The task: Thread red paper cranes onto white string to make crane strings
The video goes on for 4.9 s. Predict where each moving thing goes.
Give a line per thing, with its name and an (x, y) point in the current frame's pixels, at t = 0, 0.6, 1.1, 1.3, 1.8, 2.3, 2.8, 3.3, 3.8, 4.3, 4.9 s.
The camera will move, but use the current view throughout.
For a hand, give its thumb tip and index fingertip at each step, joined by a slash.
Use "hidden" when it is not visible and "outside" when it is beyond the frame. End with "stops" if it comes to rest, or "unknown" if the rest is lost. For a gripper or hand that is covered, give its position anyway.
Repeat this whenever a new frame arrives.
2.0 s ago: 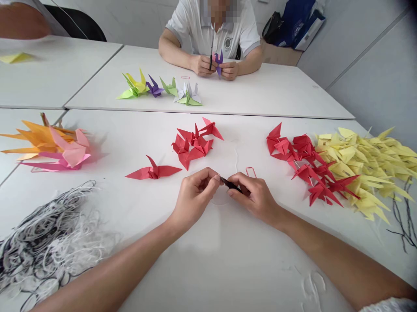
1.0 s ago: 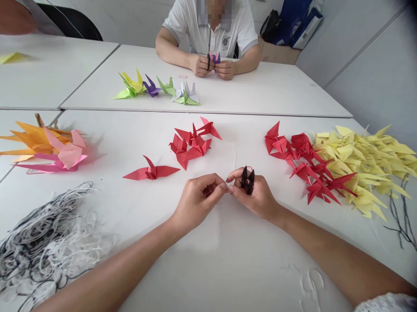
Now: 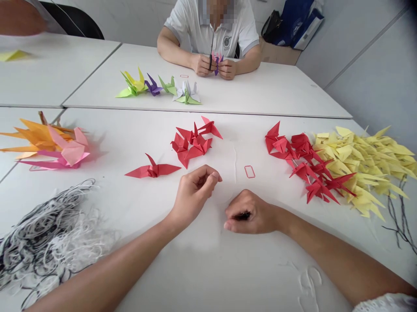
black thread snips: (242, 216) (252, 163) (251, 163) (247, 168) (250, 170) (250, 170) (250, 170) (250, 170) (250, 170) (265, 168) (269, 166)
length of white string: (220, 179) (213, 173) (209, 171) (207, 172) (207, 172) (211, 173) (211, 172) (211, 174) (212, 174) (215, 175) (223, 179)
left hand: (214, 176)/(217, 185) (209, 167)/(212, 178) (205, 167)/(209, 177) (203, 168)/(208, 178) (203, 172)/(209, 179) (205, 170)/(211, 178) (207, 170)/(212, 178) (208, 172)/(212, 180) (206, 173)/(212, 181) (211, 173)/(215, 181) (216, 176)/(221, 185)
right hand: (227, 224)/(243, 227) (242, 167)/(242, 161) (250, 163)/(251, 155) (243, 170)/(241, 163) (223, 191)/(220, 194) (237, 261)/(222, 259) (203, 300)/(194, 280) (271, 293)/(261, 270) (260, 185)/(265, 169) (272, 174)/(270, 166) (231, 169)/(226, 169)

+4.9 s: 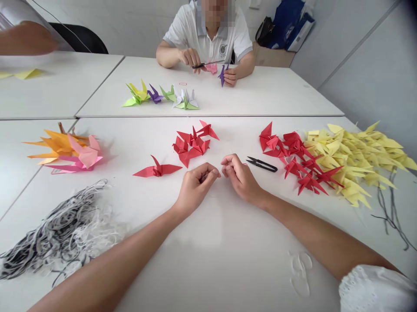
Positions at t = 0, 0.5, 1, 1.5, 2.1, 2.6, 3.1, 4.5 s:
right hand: (226, 166)/(222, 167) (230, 166)/(226, 175) (227, 172)/(225, 180) (226, 176)/(226, 180) (230, 170)/(232, 172) (223, 177)/(226, 180) (223, 175)/(224, 179) (220, 178)/(221, 180)

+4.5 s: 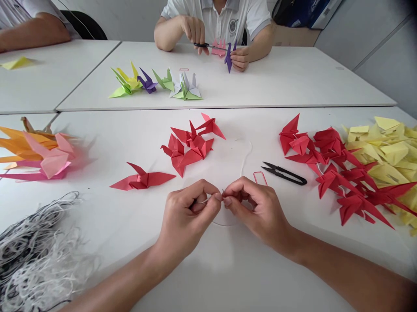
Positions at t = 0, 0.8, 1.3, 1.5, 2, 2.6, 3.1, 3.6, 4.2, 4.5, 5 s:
left hand: (217, 195)/(216, 209) (215, 195)/(216, 209) (216, 195)/(215, 209) (216, 195)/(215, 210) (216, 195)/(215, 211) (214, 193)/(214, 203) (216, 195)/(214, 207) (216, 194)/(214, 203) stops

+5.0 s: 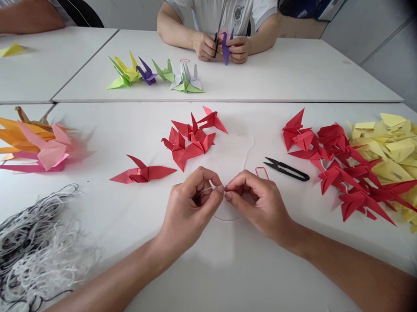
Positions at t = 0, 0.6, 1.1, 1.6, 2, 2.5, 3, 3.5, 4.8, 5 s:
length of white string: (223, 191) (223, 189) (224, 192) (224, 190) (224, 190) (225, 191) (226, 192) (229, 192) (228, 201) (228, 199)
left hand: (220, 188)/(217, 195) (217, 189)/(215, 189) (217, 189)/(217, 194) (218, 187)/(217, 185) (218, 185)/(220, 192) (217, 188)/(222, 195) (218, 191)/(223, 198) (218, 194)/(221, 200) (215, 201)/(228, 193) (217, 197)/(227, 198)
right hand: (226, 195)/(229, 198) (227, 194)/(229, 198) (227, 194)/(229, 199) (226, 194)/(230, 197) (227, 195)/(231, 198) (228, 196)/(229, 189) (230, 192)/(231, 195) (238, 185)/(242, 194) (236, 187)/(239, 194) (235, 187)/(238, 196)

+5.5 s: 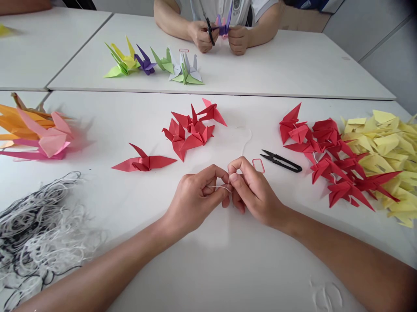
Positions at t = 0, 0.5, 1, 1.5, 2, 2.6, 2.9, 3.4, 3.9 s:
length of white string: (226, 185) (226, 181) (228, 181) (228, 184) (227, 183) (226, 175) (226, 176) (230, 179) (230, 176)
left hand: (218, 190)/(226, 191) (225, 180)/(222, 191) (217, 184)/(214, 191) (223, 185)/(218, 195) (221, 182)/(218, 192) (215, 172)/(216, 181) (216, 175)/(219, 183) (213, 176)/(216, 184) (220, 178)/(220, 187)
right hand: (230, 175)/(232, 183) (229, 180)/(232, 189) (237, 174)/(236, 177) (228, 183)/(227, 182) (228, 185)/(233, 188) (239, 170)/(241, 180) (240, 168)/(242, 180) (251, 161)/(251, 172) (256, 157)/(254, 166)

